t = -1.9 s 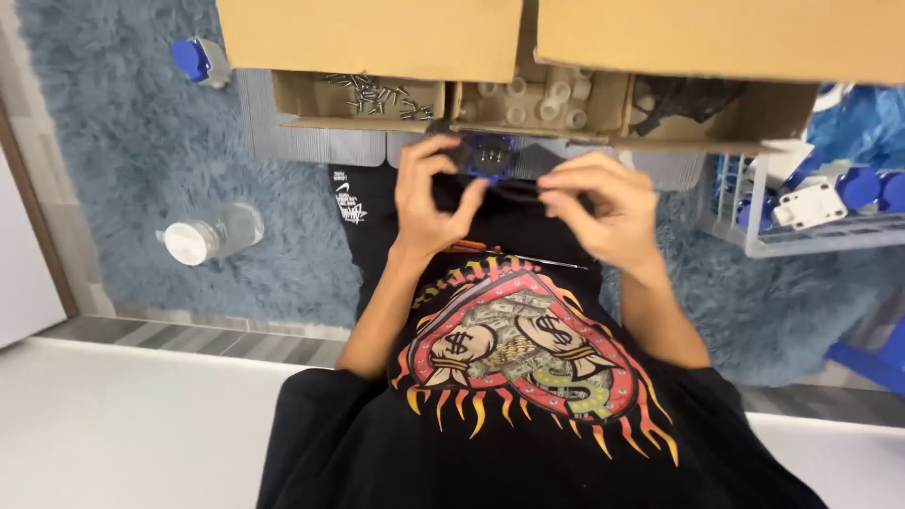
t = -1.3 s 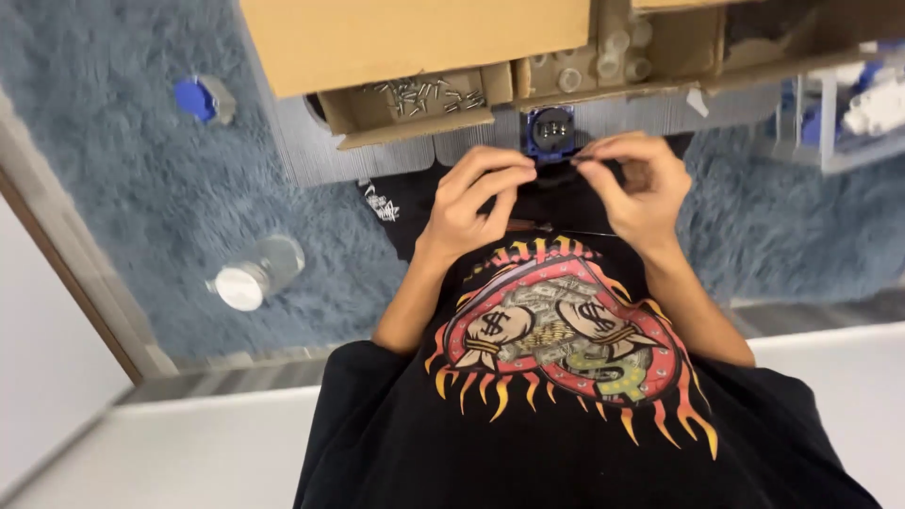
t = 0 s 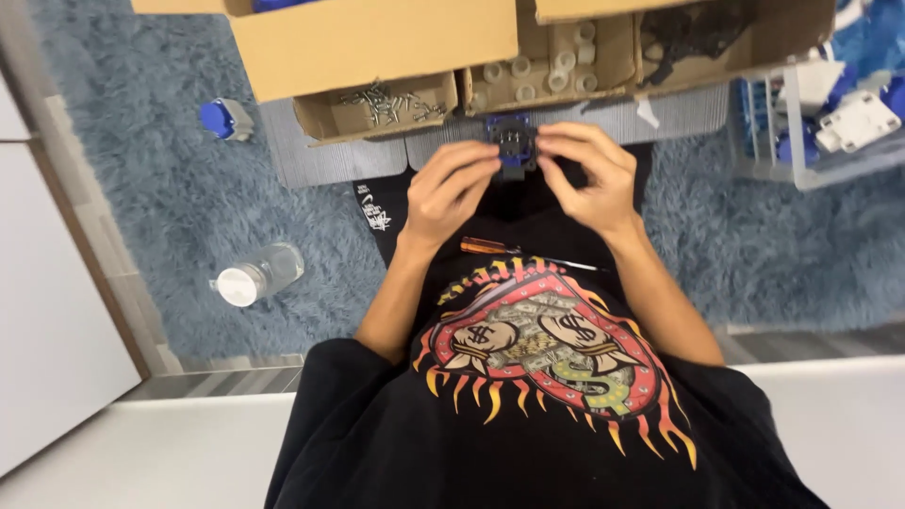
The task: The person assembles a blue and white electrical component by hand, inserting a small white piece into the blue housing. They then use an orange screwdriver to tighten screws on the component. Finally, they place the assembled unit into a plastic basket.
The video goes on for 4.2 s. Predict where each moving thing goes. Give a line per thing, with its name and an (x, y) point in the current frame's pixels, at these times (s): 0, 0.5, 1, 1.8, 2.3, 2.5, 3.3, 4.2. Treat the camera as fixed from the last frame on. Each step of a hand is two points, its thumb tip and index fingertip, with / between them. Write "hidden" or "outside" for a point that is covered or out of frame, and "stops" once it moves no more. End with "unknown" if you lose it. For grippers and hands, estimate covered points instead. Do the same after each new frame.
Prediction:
blue socket cover with black core: (512, 139) (514, 143) (514, 142) (515, 141) (513, 141) (512, 141) (515, 170) (503, 193)
black rubber gasket: (515, 148) (509, 149) (510, 146) (510, 154) (509, 156) (508, 156) (511, 196) (497, 216)
left hand: (494, 158)/(502, 162) (491, 152)/(499, 149) (493, 152)/(502, 151) (492, 166)/(494, 165) (508, 183)/(494, 165) (520, 179)/(491, 144) (516, 212)/(494, 180) (508, 231)/(472, 190)
right hand: (538, 154)/(538, 140) (528, 150)/(526, 144) (527, 144)/(524, 140) (535, 148)/(528, 153) (532, 153)/(527, 158) (529, 157)/(526, 161) (534, 161)/(530, 157) (524, 175)/(522, 171)

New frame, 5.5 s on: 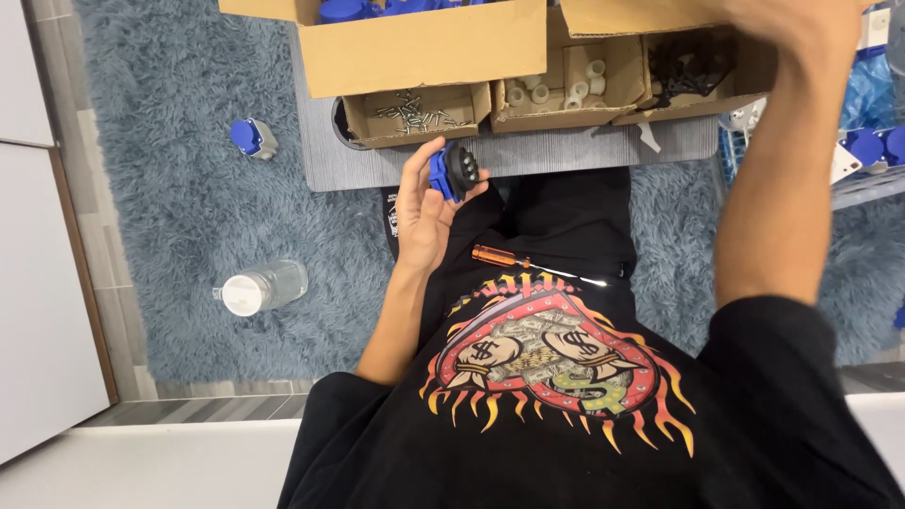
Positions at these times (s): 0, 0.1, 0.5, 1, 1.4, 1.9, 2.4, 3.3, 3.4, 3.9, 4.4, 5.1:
blue socket cover with black core: (451, 171) (449, 171) (461, 173) (520, 195) (525, 199) (516, 216) (494, 201) (468, 204) (466, 202) (470, 212) (481, 220) (499, 234)
white plastic socket housing: hidden hidden (574, 167) (539, 175) (536, 172) (515, 185) (501, 178) (488, 181) (486, 180) (490, 191) (486, 193) (496, 202)
small white threaded plug: hidden hidden hidden hidden hidden hidden hidden hidden hidden (564, 173) (524, 193) (534, 198)
left hand: (434, 189)/(440, 141) (425, 184)/(440, 139) (487, 199)/(458, 139) (549, 225)/(520, 162) (552, 228)/(523, 165) (535, 231)/(504, 149) (508, 212)/(488, 161) (480, 212)/(479, 161) (476, 210)/(479, 161) (484, 221)/(481, 166) (512, 234)/(482, 168) (528, 249)/(488, 182)

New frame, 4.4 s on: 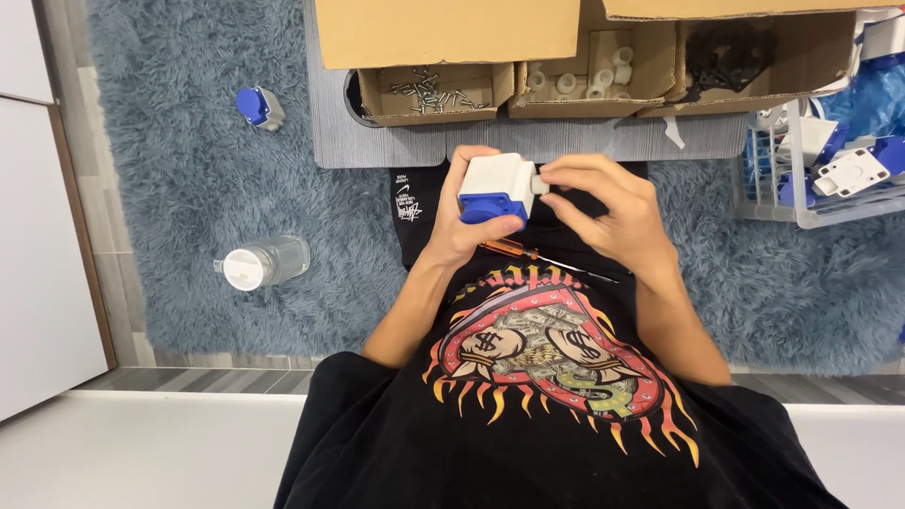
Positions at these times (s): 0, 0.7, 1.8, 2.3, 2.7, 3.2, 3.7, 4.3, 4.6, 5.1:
blue socket cover with black core: (492, 209) (510, 225) (524, 232) (493, 178) (504, 155) (511, 150) stops
white plastic socket housing: (499, 181) (510, 192) (523, 199) (509, 168) (506, 155) (511, 153) stops
small white threaded plug: (540, 184) (548, 189) hidden (527, 168) hidden hidden hidden hidden hidden hidden
orange-handled screwdriver: (534, 254) (534, 254) (534, 254) (534, 254) (508, 248) (597, 231) (532, 118) (501, 86) (514, 88) (593, 111)
left hand: (524, 226)/(496, 155) (539, 242)/(502, 170) (553, 246)/(517, 172) (525, 202)/(489, 152) (524, 181)/(493, 131) (525, 177)/(496, 125) (527, 170)/(488, 124) (538, 174)/(488, 134) (548, 183)/(492, 137) (468, 153)/(440, 127)
right hand: (545, 193)/(541, 177) (545, 192)/(549, 182) (563, 184)/(557, 190) (526, 223)/(531, 219) (503, 255)/(504, 238) (609, 231)/(622, 171) (585, 118)/(639, 107) (527, 92)/(556, 70) (536, 91)/(566, 72) (650, 106)/(695, 103)

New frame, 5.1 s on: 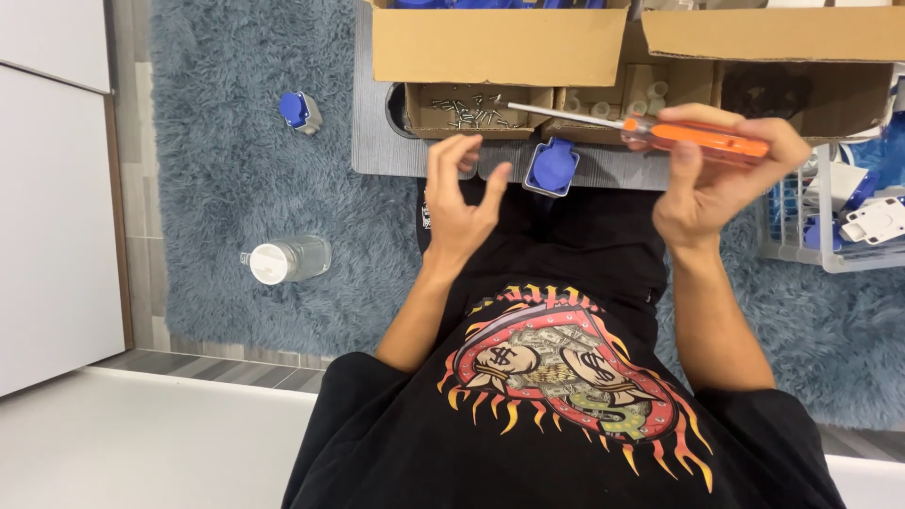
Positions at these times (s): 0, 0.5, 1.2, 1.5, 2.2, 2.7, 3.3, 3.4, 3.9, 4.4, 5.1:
orange-handled screwdriver: (645, 130) (660, 151) (675, 158) (693, 160) (677, 94) (642, 96) (635, 97) (638, 98) (636, 98) (637, 98) (642, 103)
small metal screw: (499, 102) (497, 145) (511, 159) (527, 178) (579, 155) stops
left hand: (503, 166)/(479, 139) (497, 151)/(499, 136) (503, 163)/(513, 151) (522, 178)/(531, 168) (579, 194)/(562, 154) (572, 188)/(561, 154) stops
right hand: (689, 133)/(735, 133) (724, 149)/(767, 139) (735, 164)/(794, 137) (739, 159)/(827, 109) (690, 78)/(760, 19) (639, 108)/(672, 20) (589, 125)/(661, 26) (637, 116)/(643, 36) (607, 107)/(643, 34) (578, 122)/(642, 27) (576, 127)/(646, 38)

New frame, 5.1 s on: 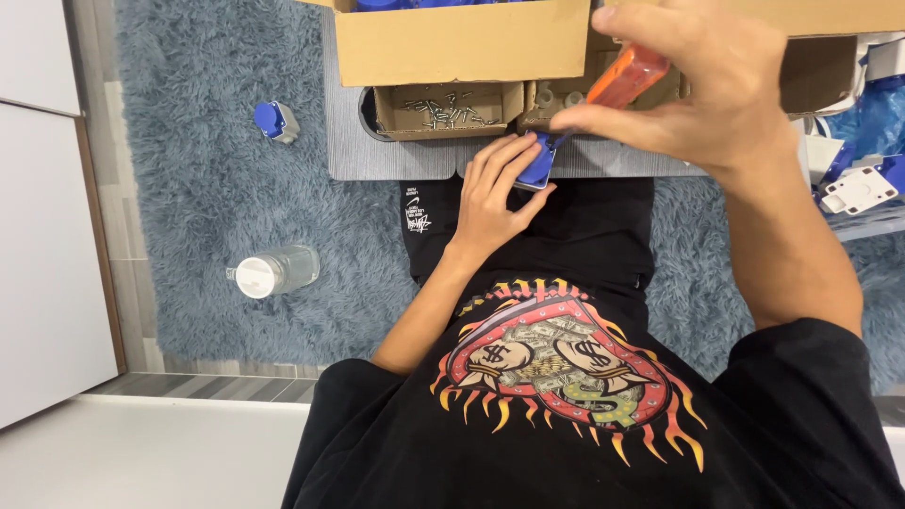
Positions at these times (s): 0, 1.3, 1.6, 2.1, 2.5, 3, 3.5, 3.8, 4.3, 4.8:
orange-handled screwdriver: (607, 91) (599, 96) (601, 96) (603, 98) (603, 98) (605, 98) (592, 103) (591, 99) (587, 95) (584, 98)
left hand: (552, 179)/(538, 147) (551, 180)/(537, 147) (552, 180)/(537, 147) (552, 180)/(538, 148) (552, 180)/(537, 147) (551, 180)/(537, 147) (551, 180)/(537, 148) (551, 181)/(537, 148) (555, 183)/(534, 150) (536, 189)/(533, 152)
right hand: (546, 119)/(606, 25) (607, 122)/(590, 29) (557, 112)/(594, 39) (616, 116)/(589, 43) (555, 116)/(590, 46) (620, 117)/(589, 47) (559, 137)/(580, 56) (579, 117)/(586, 46) (548, 100)/(604, 25) (589, 95)/(668, 67)

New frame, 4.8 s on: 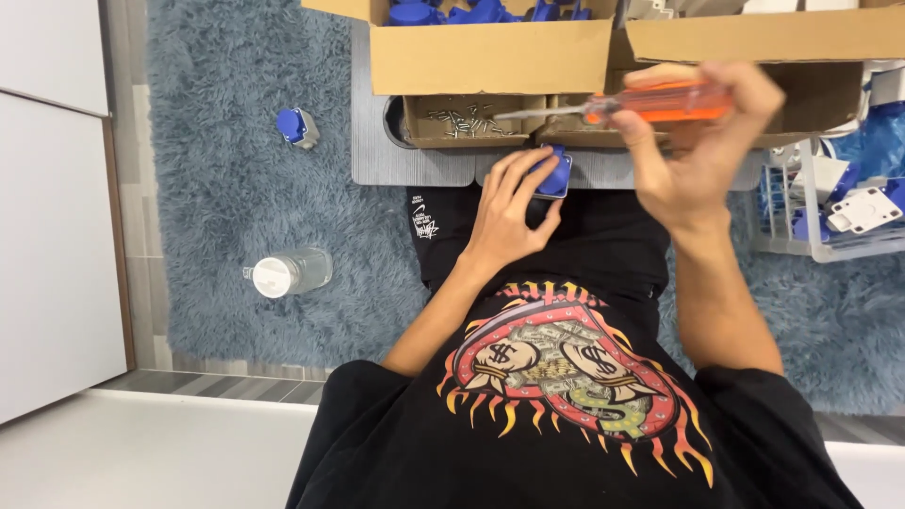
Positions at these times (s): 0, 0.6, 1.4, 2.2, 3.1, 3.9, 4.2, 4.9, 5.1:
orange-handled screwdriver: (617, 106) (577, 107) (689, 179) (700, 188) (658, 97) (626, 81) (630, 87) (632, 100) (636, 89)
small metal screw: hidden hidden (526, 166) (534, 187) (588, 147) stops
left hand: (556, 196)/(556, 160) (559, 191)/(536, 157) (528, 174)/(527, 151) (531, 185)/(530, 180) (566, 190)/(525, 146) stops
right hand: (620, 104)/(700, 79) (587, 112)/(633, 90) (755, 181)/(808, 173) (762, 194)/(834, 168) (652, 88)/(713, 37) (580, 95)/(658, 38) (634, 92)/(623, 55) (563, 138)/(619, 22) (641, 97)/(615, 34)

